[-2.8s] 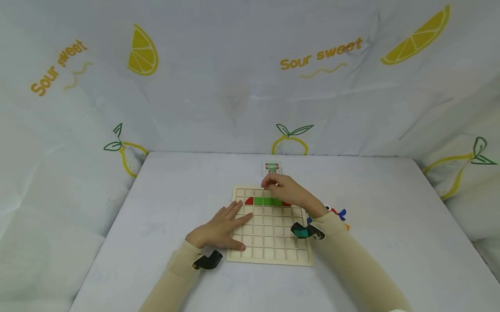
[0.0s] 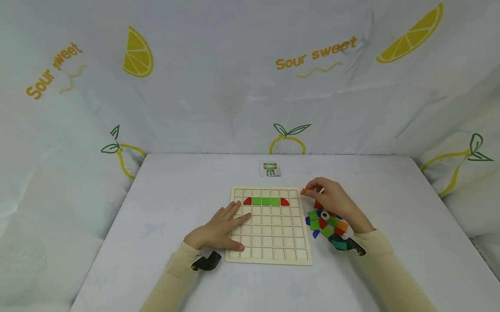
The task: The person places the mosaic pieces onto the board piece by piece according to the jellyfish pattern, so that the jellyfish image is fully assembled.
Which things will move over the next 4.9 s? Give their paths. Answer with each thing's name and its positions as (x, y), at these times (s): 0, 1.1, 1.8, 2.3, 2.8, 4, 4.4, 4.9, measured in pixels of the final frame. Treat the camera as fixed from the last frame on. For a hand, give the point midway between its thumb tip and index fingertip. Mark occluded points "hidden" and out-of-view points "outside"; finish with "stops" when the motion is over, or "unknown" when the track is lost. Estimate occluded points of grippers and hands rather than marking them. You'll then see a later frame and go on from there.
orange square tile: (305, 192) (285, 211) stops
right hand: (313, 193) (293, 207) (290, 208) (296, 201) (317, 198) (323, 205) (324, 205) (320, 201)

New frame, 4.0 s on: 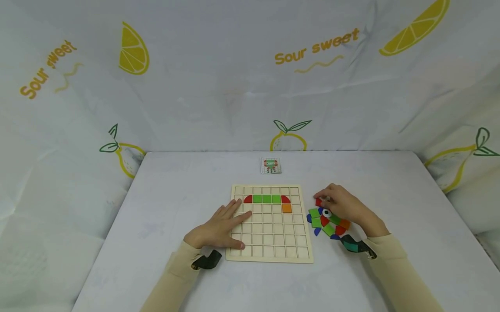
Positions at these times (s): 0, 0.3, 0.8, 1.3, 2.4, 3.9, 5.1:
red quarter-circle tile: (319, 202) (320, 202) (314, 201) (301, 204) (289, 217) (293, 218) (293, 218)
right hand: (324, 202) (326, 203) (322, 199) (311, 203) (298, 215) (302, 206) (340, 196)

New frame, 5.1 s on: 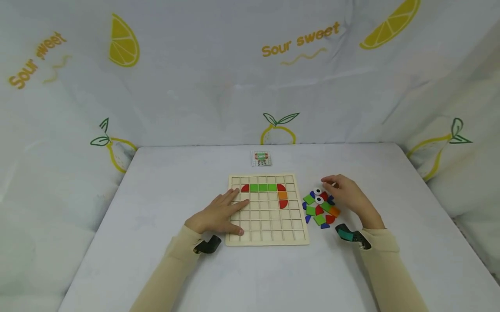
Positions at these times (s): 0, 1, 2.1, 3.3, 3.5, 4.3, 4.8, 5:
round white eye tile: (318, 191) (319, 185) (300, 185) (283, 191) (280, 185) (273, 193) stops
right hand: (328, 185) (323, 184) (308, 182) (290, 189) (288, 183) (281, 192) stops

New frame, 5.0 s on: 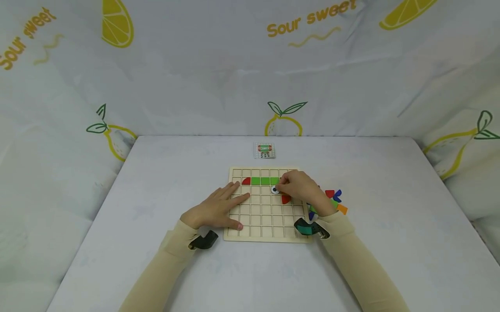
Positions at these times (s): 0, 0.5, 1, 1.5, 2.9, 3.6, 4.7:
blue semicircle tile: (318, 190) (318, 190) (318, 190) (318, 190) (318, 190) (313, 180) (311, 187)
right hand: (284, 190) (281, 187) (277, 189) (282, 186) (327, 187) (326, 182) (322, 179)

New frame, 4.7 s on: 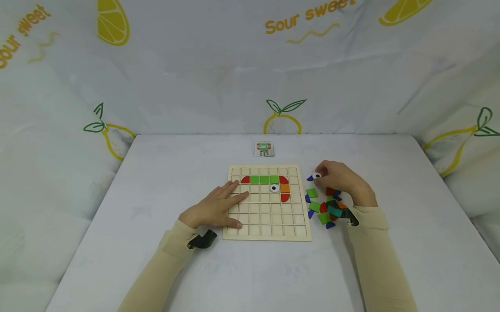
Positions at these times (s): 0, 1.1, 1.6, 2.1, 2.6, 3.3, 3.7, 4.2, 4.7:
round white eye tile: (316, 176) (310, 180) (309, 181) (299, 177) (276, 172) (259, 182) (255, 187) stops
right hand: (321, 177) (320, 175) (314, 181) (303, 173) (282, 169) (263, 179) (259, 185) stops

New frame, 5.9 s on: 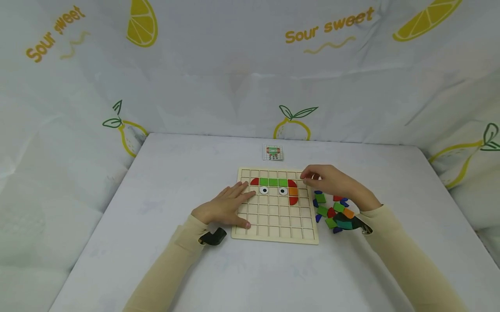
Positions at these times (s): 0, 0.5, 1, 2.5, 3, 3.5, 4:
green square tile: (320, 198) (320, 198) (320, 198) (320, 198) (320, 197) (303, 188) (289, 186)
right hand: (308, 182) (324, 185) (331, 191) (324, 200) (326, 197) (312, 189) (297, 187)

